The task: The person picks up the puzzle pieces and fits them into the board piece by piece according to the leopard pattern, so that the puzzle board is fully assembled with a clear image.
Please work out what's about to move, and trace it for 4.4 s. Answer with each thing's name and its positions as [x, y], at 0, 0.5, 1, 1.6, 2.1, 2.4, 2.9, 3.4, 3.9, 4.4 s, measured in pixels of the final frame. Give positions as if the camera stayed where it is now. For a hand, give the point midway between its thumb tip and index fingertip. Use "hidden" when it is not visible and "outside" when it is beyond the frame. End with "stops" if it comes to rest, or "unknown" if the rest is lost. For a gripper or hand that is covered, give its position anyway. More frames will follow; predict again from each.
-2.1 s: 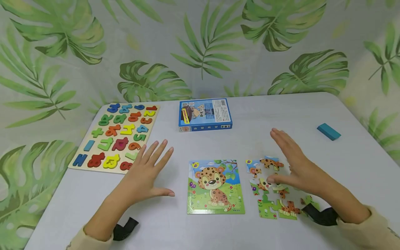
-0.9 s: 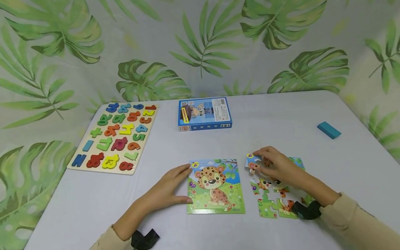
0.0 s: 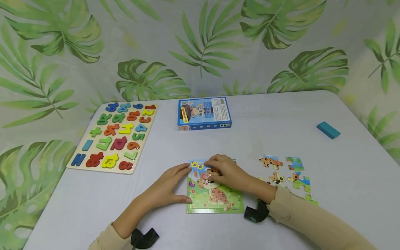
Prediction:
puzzle piece with spotted forehead: [271, 162] [271, 162] [271, 162] [271, 162] [271, 162] [270, 161] [272, 156] [236, 153] [210, 167] [211, 167]
left hand: [195, 182] [199, 184] [198, 185] [198, 185] [198, 184] [198, 184] [198, 184] [198, 184] [201, 185] [205, 182]
right hand: [208, 170] [203, 169] [212, 160] [271, 151] [276, 158] [275, 162] [278, 159] [245, 156] [218, 168] [216, 168]

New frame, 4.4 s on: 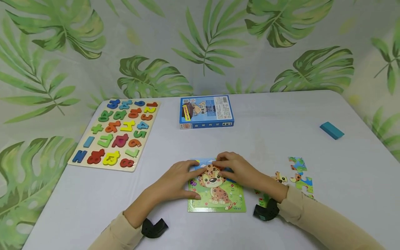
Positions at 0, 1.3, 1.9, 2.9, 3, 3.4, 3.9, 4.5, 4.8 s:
puzzle piece with sky and leaves: [298, 164] [298, 164] [298, 164] [303, 157] [299, 155] [249, 162] [231, 169] stops
right hand: [218, 168] [302, 154] [302, 160] [308, 156] [303, 155] [256, 161] [233, 166] [230, 170] [234, 167]

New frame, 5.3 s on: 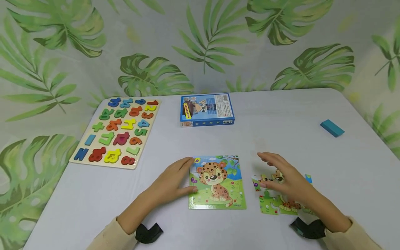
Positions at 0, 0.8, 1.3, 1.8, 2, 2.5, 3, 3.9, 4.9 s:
puzzle piece with cheek and purple flower: [259, 181] [262, 181] [261, 176] [212, 175] [206, 177] [202, 179] stops
right hand: [260, 167] [265, 179] [263, 176] [221, 176] [211, 178] [206, 179] [208, 180] [283, 171] [284, 179]

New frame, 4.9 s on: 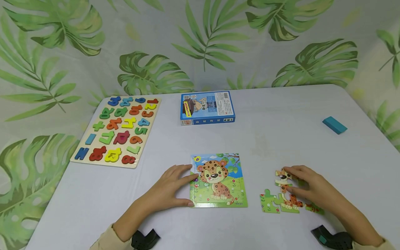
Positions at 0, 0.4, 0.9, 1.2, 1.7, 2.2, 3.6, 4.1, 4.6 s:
puzzle piece with leopard nose: [284, 180] [269, 171] [220, 178] [216, 179] stops
puzzle piece with sky and grass: [304, 178] [304, 178] [304, 178] [304, 178] [304, 178] [304, 178] [304, 178] [303, 178] [284, 172]
left hand: [200, 188] [200, 188] [203, 188] [209, 190] [212, 194] [212, 193] unknown
right hand: [286, 178] [273, 170] [226, 174] [221, 175] [219, 177] [247, 167] [303, 173] [300, 176] [280, 171]

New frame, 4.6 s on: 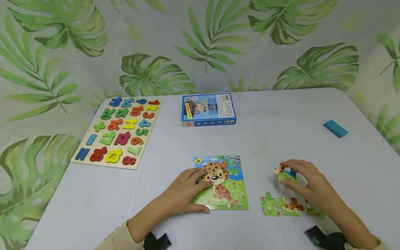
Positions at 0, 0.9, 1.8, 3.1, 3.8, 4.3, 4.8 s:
puzzle piece with sky and grass: [286, 174] [232, 180] stops
puzzle piece with grass and flowers: [271, 206] [271, 206] [271, 206] [259, 197] [207, 194] [203, 195] [203, 195]
left hand: [214, 196] [222, 194] [208, 188] unknown
right hand: [282, 174] [228, 179] [262, 181] [258, 194] [208, 192] [204, 193] [204, 193]

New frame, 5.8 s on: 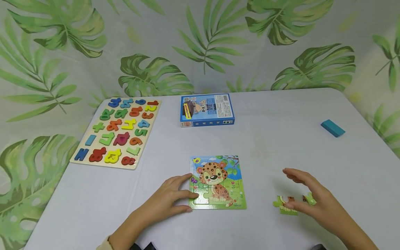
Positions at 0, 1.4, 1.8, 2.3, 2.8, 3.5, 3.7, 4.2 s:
puzzle piece with leopard paws: [287, 206] [273, 196] [232, 194] [216, 197] stops
left hand: [198, 203] [198, 203] [199, 202] [208, 200] stops
right hand: [286, 186] [269, 196] [231, 193] [215, 196] [217, 198] [273, 182] [295, 186] [310, 197]

